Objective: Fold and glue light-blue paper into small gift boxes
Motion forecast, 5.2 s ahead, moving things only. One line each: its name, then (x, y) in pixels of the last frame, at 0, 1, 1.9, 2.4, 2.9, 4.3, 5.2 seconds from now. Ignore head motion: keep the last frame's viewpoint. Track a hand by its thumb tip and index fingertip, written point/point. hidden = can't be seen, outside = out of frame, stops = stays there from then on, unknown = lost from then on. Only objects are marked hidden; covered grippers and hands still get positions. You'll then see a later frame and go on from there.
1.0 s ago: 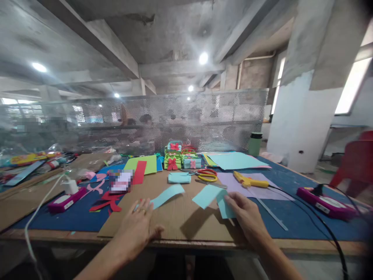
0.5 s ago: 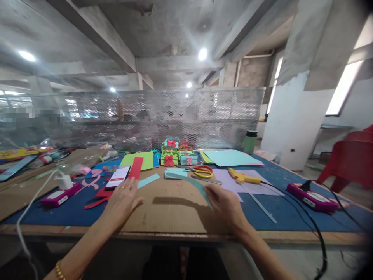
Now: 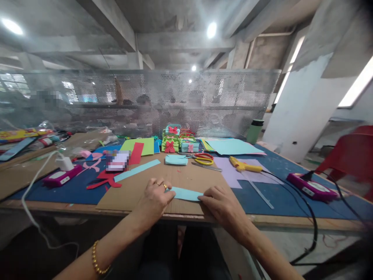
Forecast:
light-blue paper strip: (186, 194) (192, 194) (189, 194) (189, 195) (191, 196) (198, 197) (191, 195)
left hand: (170, 194)/(175, 197) (176, 192)/(178, 192) (171, 187)/(167, 191) (171, 187)/(167, 190) (171, 187)/(167, 191) (177, 195)/(188, 193) (167, 193)/(173, 191)
right hand: (204, 202)/(198, 202) (208, 197)/(210, 205) (209, 197)/(209, 202) (210, 196)/(210, 202) (219, 202)/(210, 197) (223, 214)/(208, 208) (206, 207)/(208, 216)

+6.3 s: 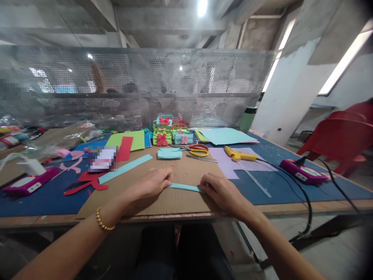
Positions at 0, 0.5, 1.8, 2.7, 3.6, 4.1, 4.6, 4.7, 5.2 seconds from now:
left hand: (168, 182)/(167, 185) (174, 184)/(179, 186) (173, 193)/(186, 188) (175, 209)/(175, 188) (195, 227)/(184, 185) (177, 214)/(167, 184) (182, 207)/(176, 184) stops
right hand: (202, 185)/(203, 190) (203, 186)/(204, 189) (181, 213)/(184, 186) (177, 216)/(179, 189) (180, 215)/(180, 189) (177, 216)/(185, 187) (189, 227)/(196, 191) (203, 227)/(208, 195) (204, 190)/(204, 194)

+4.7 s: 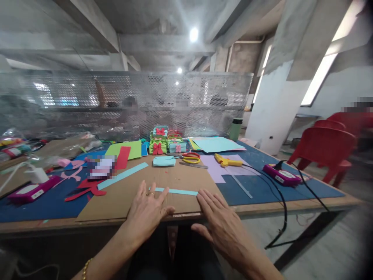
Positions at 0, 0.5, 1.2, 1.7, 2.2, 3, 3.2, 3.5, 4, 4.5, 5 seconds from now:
light-blue paper strip: (177, 191) (181, 192) (169, 174) (174, 176) (174, 173) (169, 175) (169, 173) stops
yellow hot glue gun: (225, 162) (225, 162) (225, 162) (225, 162) (225, 162) (225, 160) (224, 163) (225, 160) (195, 144) (194, 153) (194, 153)
left hand: (172, 208)/(168, 188) (174, 207)/(168, 188) (179, 161)/(174, 167) (184, 168)/(180, 165) (180, 163)/(180, 165) (178, 160)/(175, 167) (178, 158)/(175, 166) (173, 161)/(173, 162) (172, 157)/(172, 162) (175, 158)/(174, 162) (173, 155)/(174, 165)
right hand: (191, 226)/(196, 197) (194, 194)/(193, 197) (183, 147)/(185, 158) (177, 155)/(185, 163) (179, 155)/(186, 164) (228, 158)/(223, 158) (231, 163)/(227, 163) (226, 163)/(227, 163) (195, 143)/(194, 156) (191, 153)/(191, 164) (193, 153)/(194, 165)

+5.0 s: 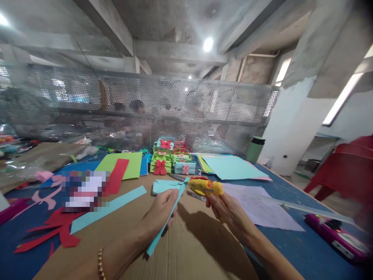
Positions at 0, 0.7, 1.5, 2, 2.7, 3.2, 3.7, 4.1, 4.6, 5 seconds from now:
yellow hot glue gun: (209, 188) (210, 187) (210, 188) (211, 187) (207, 192) (205, 195) (203, 197) (200, 202) stops
left hand: (181, 190)/(180, 203) (183, 190)/(182, 200) (183, 190)/(182, 198) (182, 191)/(182, 198) (176, 196)/(182, 195) (176, 195)/(182, 194) (176, 193)/(182, 191) stops
right hand: (209, 192)/(209, 206) (211, 191)/(212, 206) (211, 192)/(213, 207) (212, 192)/(214, 206) (209, 196)/(213, 212) (207, 199)/(212, 215) (204, 203)/(212, 219) (203, 211)/(210, 224) (201, 213)/(203, 224) (202, 214)/(205, 225)

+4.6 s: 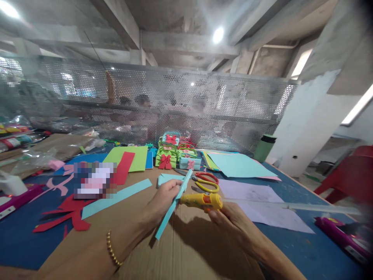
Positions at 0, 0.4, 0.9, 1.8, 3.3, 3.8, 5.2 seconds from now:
light-blue paper strip: (175, 203) (176, 203) (176, 203) (176, 204) (183, 222) (180, 230) (192, 207)
yellow hot glue gun: (206, 201) (206, 200) (206, 203) (260, 193) (266, 210) stops
left hand: (183, 187)/(187, 186) (183, 186)/(187, 187) (184, 186)/(187, 187) (184, 189)/(186, 189) (198, 203)/(194, 209) (200, 204)/(196, 215) (199, 203)/(196, 215)
right hand: (207, 208)/(208, 219) (208, 209)/(210, 221) (208, 210)/(208, 221) (258, 199)/(262, 204) (198, 187)/(203, 197) (197, 190)/(200, 202) (202, 187)/(207, 196)

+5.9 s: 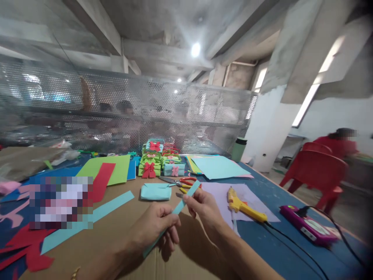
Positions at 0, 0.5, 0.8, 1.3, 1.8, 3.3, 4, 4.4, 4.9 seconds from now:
light-blue paper strip: (174, 214) (165, 226) (163, 236) (159, 248) (154, 245) (188, 189) (163, 199) (162, 244) (150, 232)
yellow hot glue gun: (242, 206) (242, 206) (242, 206) (242, 206) (242, 206) (242, 206) (242, 206) (239, 203) (235, 198)
left hand: (185, 215)/(179, 224) (183, 210)/(177, 219) (184, 217)/(180, 224) (183, 210)/(181, 221) (181, 210)/(178, 220) (163, 184)/(166, 193) (160, 179)/(162, 186) (179, 224)/(171, 228) (171, 211)/(163, 218)
right hand: (182, 194)/(190, 204) (175, 200)/(184, 214) (181, 194)/(187, 208) (180, 194)/(186, 208) (180, 194)/(185, 209) (192, 182)/(194, 196) (189, 211)/(191, 216) (245, 210)/(241, 207) (238, 202)/(240, 207)

